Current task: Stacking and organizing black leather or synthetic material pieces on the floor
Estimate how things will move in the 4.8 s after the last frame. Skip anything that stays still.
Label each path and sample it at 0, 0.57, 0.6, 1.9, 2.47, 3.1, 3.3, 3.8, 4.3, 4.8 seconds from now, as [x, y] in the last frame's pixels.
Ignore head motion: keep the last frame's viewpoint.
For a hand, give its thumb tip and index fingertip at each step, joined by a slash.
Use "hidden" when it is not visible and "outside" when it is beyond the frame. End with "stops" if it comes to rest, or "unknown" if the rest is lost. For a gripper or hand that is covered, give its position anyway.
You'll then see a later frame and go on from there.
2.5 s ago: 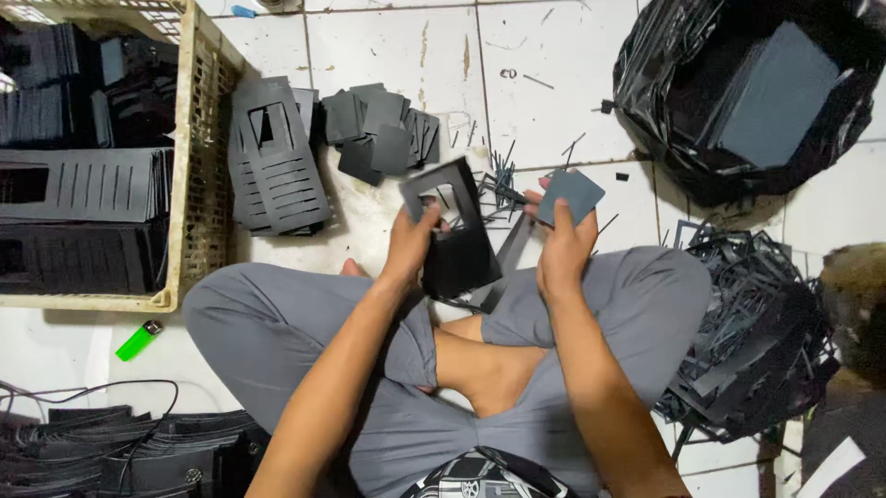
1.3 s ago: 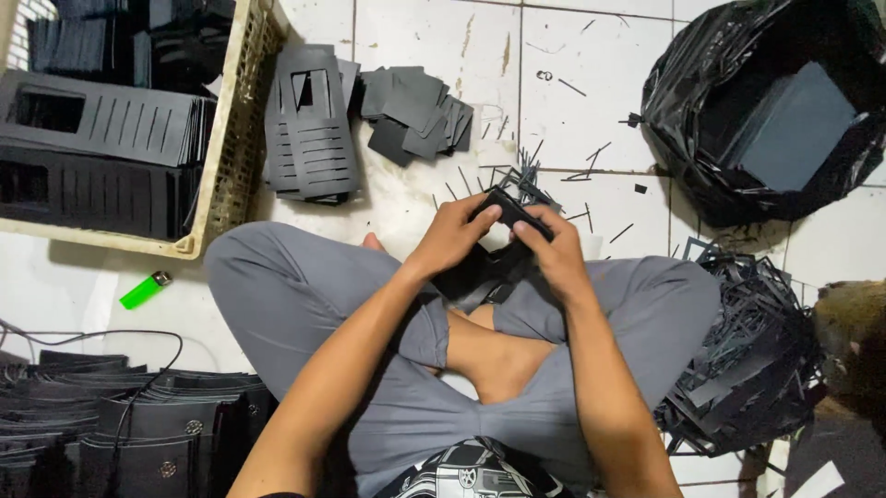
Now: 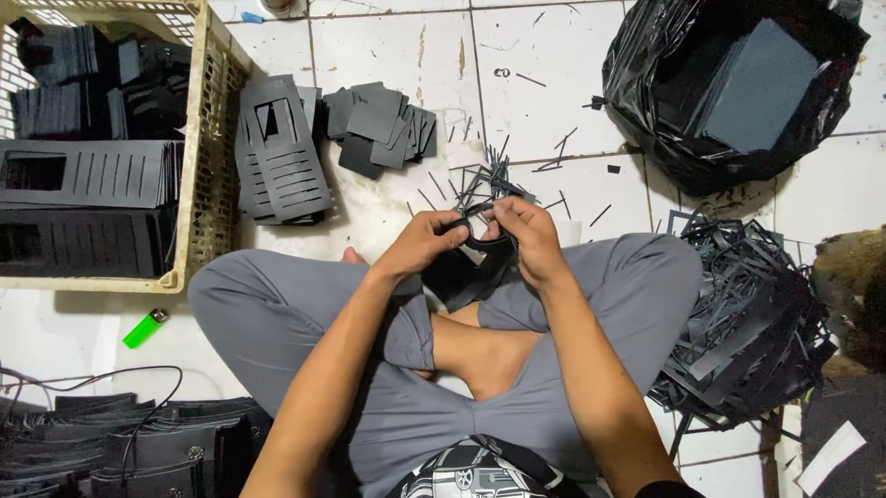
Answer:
black slotted leather panel with window: [468, 257] [459, 266] [459, 266] [453, 253] [458, 254] [434, 233] [439, 231] [427, 205] [449, 184] [421, 177]
black leather border offcuts: hidden hidden hidden hidden hidden [507, 248] [505, 252] [509, 206] stops
left hand: [470, 231]/[468, 236] [475, 236]/[470, 243] [476, 238]/[470, 246] [428, 195]/[444, 204] [462, 216]/[457, 205] [408, 181]/[403, 197] [416, 175]/[416, 183] [372, 162]/[379, 165] [441, 192]/[438, 183] [423, 189]/[416, 186]
right hand: [500, 206]/[490, 212] [479, 230]/[478, 225] [479, 230]/[478, 227] [480, 214]/[473, 222] [480, 208]/[474, 212] [549, 177]/[536, 183] [517, 183]/[514, 188] [457, 220]/[462, 198] [462, 233]/[465, 244] [453, 219]/[460, 243]

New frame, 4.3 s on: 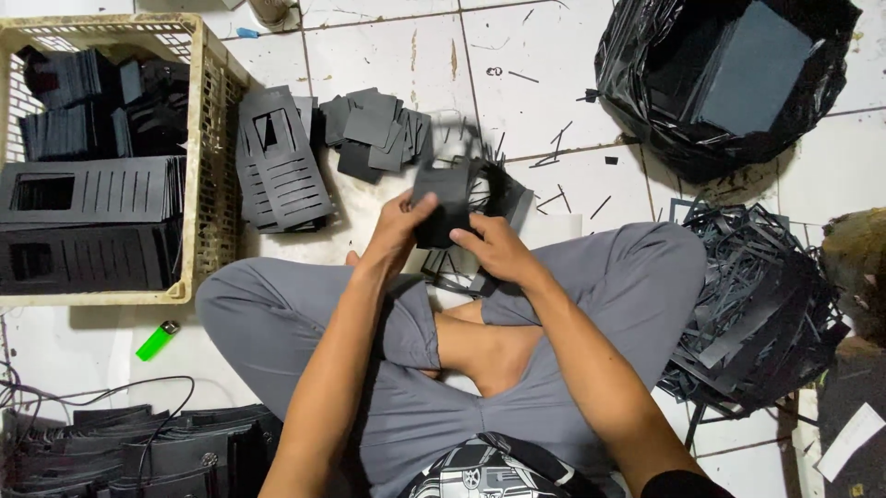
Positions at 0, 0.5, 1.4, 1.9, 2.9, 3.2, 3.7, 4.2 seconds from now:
black slotted leather panel with window: [444, 187] [417, 182] [356, 160] [382, 173] [415, 200] [434, 204] [463, 200] [442, 214]
black leather border offcuts: [498, 205] [498, 205] [498, 205] [476, 233] [868, 310] [779, 342] hidden hidden
left hand: [437, 195]/[434, 187] [420, 193]/[413, 191] [362, 164]/[353, 169] [391, 172]/[380, 175] [416, 205]/[411, 197] [434, 210]/[426, 205] [456, 219]/[450, 216] [425, 222]/[417, 211]
right hand: [460, 234]/[464, 245] [450, 221]/[459, 245] [465, 237]/[460, 248] [472, 236]/[510, 210] outside [885, 394]/outside [485, 202]/[489, 189] [478, 219]/[480, 206]

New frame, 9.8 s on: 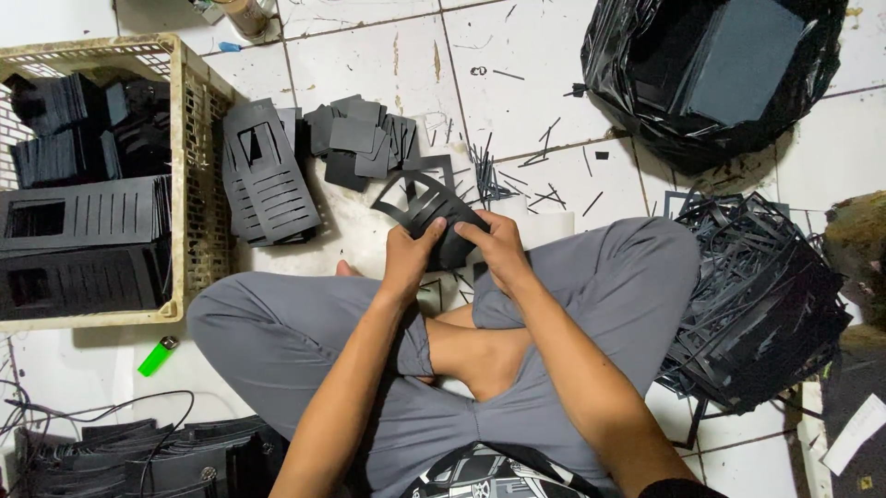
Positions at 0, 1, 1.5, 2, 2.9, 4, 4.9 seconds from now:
left hand: [444, 221]/[440, 222] [443, 224]/[437, 222] [456, 230]/[444, 227] [434, 213]/[424, 209] [413, 210]/[421, 208] stops
right hand: [459, 228]/[459, 224] [457, 227]/[459, 225] [461, 228]/[458, 226] [472, 220]/[473, 201] [457, 221]/[449, 211] [469, 222]/[462, 212] [466, 227]/[467, 187]

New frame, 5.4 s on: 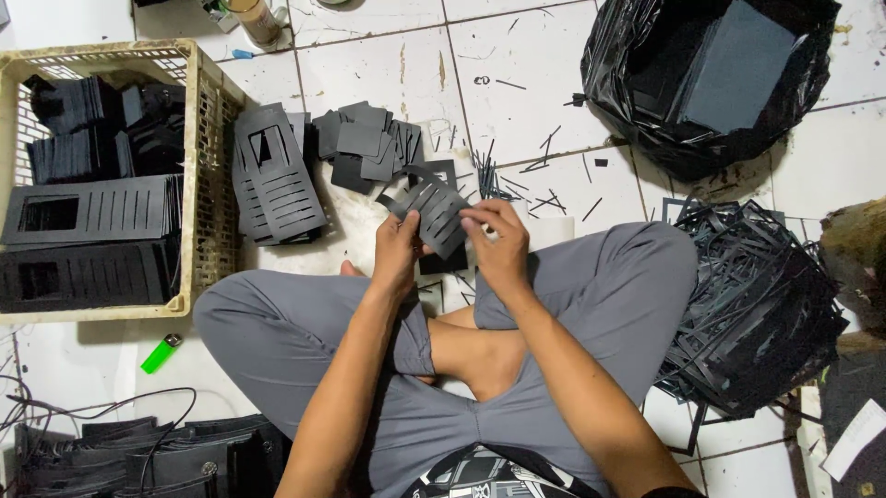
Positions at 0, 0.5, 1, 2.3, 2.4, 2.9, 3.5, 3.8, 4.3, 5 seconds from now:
black slotted leather panel with window: [433, 212] [435, 209] [434, 209] [436, 197] [439, 197] [439, 196] [439, 208] [320, 172] [285, 172] [285, 172]
black slotted leather panel with window: [442, 259] [442, 259] [442, 259] [442, 259] [442, 259] [442, 259] [442, 259] [442, 259] [442, 259] [451, 139]
left hand: [411, 214]/[417, 213] [419, 212]/[425, 214] [434, 220]/[437, 216] [440, 220]/[447, 226] [443, 219]/[448, 219] [440, 213]/[448, 214] [410, 199]/[410, 177] [296, 180]/[276, 159] [411, 216]/[402, 207] [429, 209]/[434, 213]
right hand: [464, 219]/[461, 213] [486, 211]/[504, 182] [459, 225]/[460, 218] [452, 225]/[464, 203] [451, 227]/[464, 203] [460, 217]/[459, 211] [494, 210]/[496, 201] [491, 221]/[492, 207] [463, 230]/[471, 218] [462, 209]/[459, 203]

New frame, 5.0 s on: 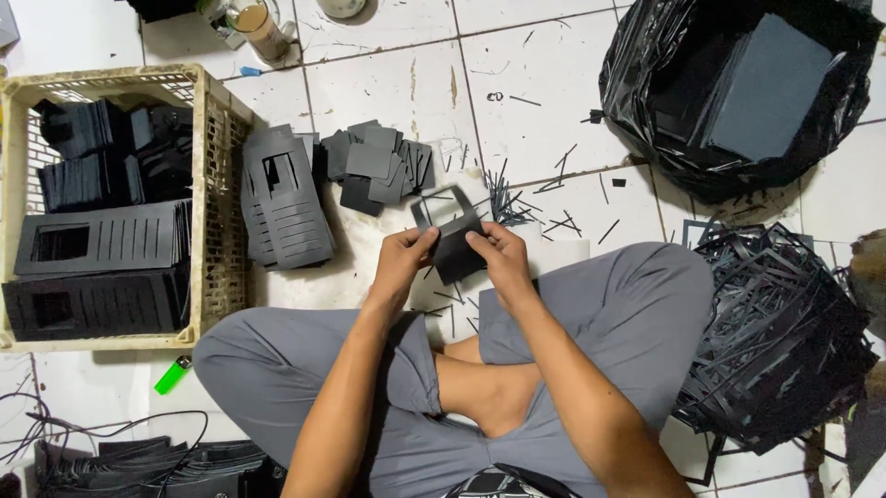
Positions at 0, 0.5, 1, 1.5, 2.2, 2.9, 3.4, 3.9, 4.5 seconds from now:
right hand: [469, 235]/[466, 228] [449, 242]/[448, 230] [497, 223]/[514, 208] [462, 241]/[458, 241] [452, 250]/[456, 253] [460, 248]/[457, 249] [462, 248]/[459, 245] [463, 255]/[458, 253] [460, 249]/[457, 245]

